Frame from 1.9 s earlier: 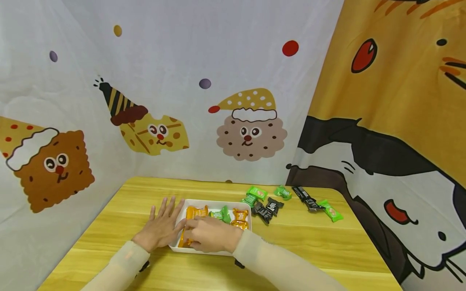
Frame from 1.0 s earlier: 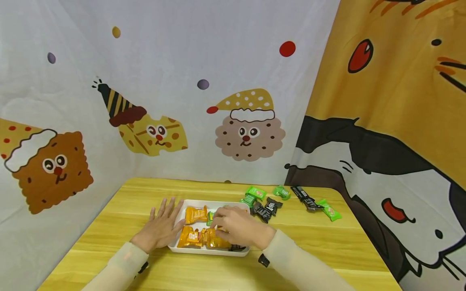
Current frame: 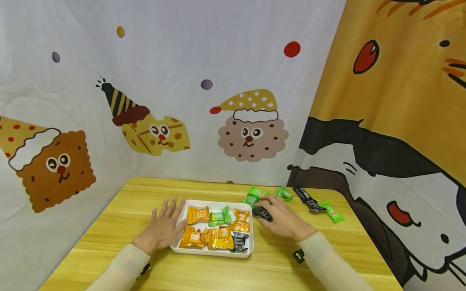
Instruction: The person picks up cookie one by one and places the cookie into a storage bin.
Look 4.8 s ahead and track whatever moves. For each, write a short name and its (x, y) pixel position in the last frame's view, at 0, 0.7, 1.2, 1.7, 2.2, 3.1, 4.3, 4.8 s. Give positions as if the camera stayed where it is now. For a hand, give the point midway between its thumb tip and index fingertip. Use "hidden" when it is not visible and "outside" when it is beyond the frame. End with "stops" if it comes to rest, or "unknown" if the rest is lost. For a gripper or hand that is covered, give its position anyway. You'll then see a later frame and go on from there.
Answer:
black cookie packet: (275, 207) (275, 207) (273, 212) (275, 212) (276, 210) (279, 210) (262, 206) (250, 212)
right hand: (259, 213) (265, 214) (266, 216) (272, 217) (274, 215) (276, 214) (259, 209) (249, 215)

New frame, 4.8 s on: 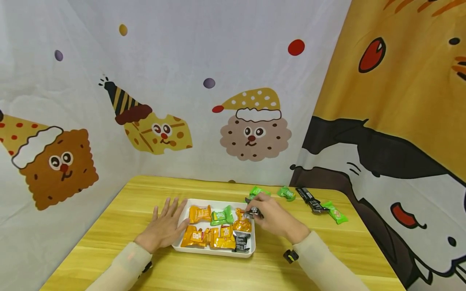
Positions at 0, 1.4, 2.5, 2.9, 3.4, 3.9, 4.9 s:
black cookie packet: (252, 213) (243, 229) stops
right hand: (251, 215) (242, 229) (260, 214) (261, 215) (262, 216) (262, 216) (265, 212)

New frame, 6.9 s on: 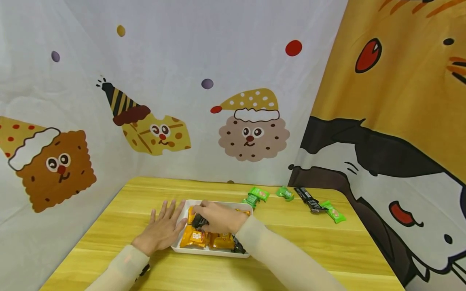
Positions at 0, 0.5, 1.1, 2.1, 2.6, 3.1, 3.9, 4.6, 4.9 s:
green cookie packet: (251, 200) (251, 200) (251, 200) (251, 201) (253, 204) (259, 207) (261, 206) (255, 201) (249, 201)
right hand: (197, 222) (202, 220) (224, 213) (252, 201) (253, 207) (257, 211) (259, 209) (254, 203) (247, 204)

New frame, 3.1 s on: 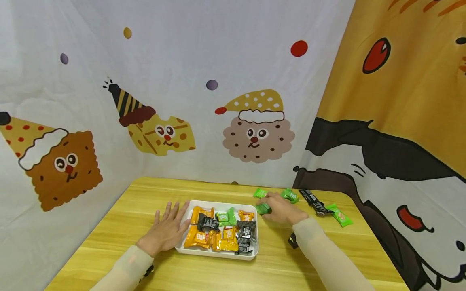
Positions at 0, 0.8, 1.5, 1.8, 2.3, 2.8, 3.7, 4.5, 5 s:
green cookie packet: (264, 209) (265, 207) (259, 202) (253, 203) (239, 206) (234, 210) (234, 213) stops
right hand: (261, 212) (263, 211) (258, 205) (251, 206) (237, 209) (232, 214) (232, 212) (263, 205) (290, 205)

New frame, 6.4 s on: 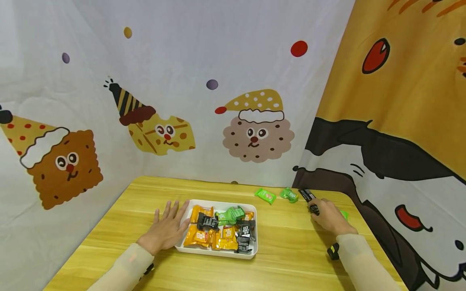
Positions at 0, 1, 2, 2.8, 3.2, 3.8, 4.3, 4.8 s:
black cookie packet: (315, 209) (308, 209) (281, 206) (244, 205) (226, 206) (216, 209) stops
right hand: (312, 211) (305, 211) (277, 206) (238, 207) (222, 209) (213, 212) (216, 210) (226, 208)

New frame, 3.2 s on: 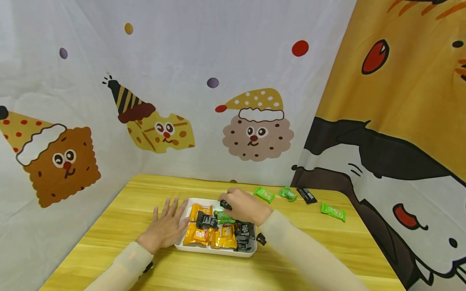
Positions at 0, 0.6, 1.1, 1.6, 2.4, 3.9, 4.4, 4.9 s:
black cookie packet: (226, 205) (215, 208) stops
right hand: (222, 208) (212, 210) (216, 209) (226, 207) (253, 197) (261, 200) stops

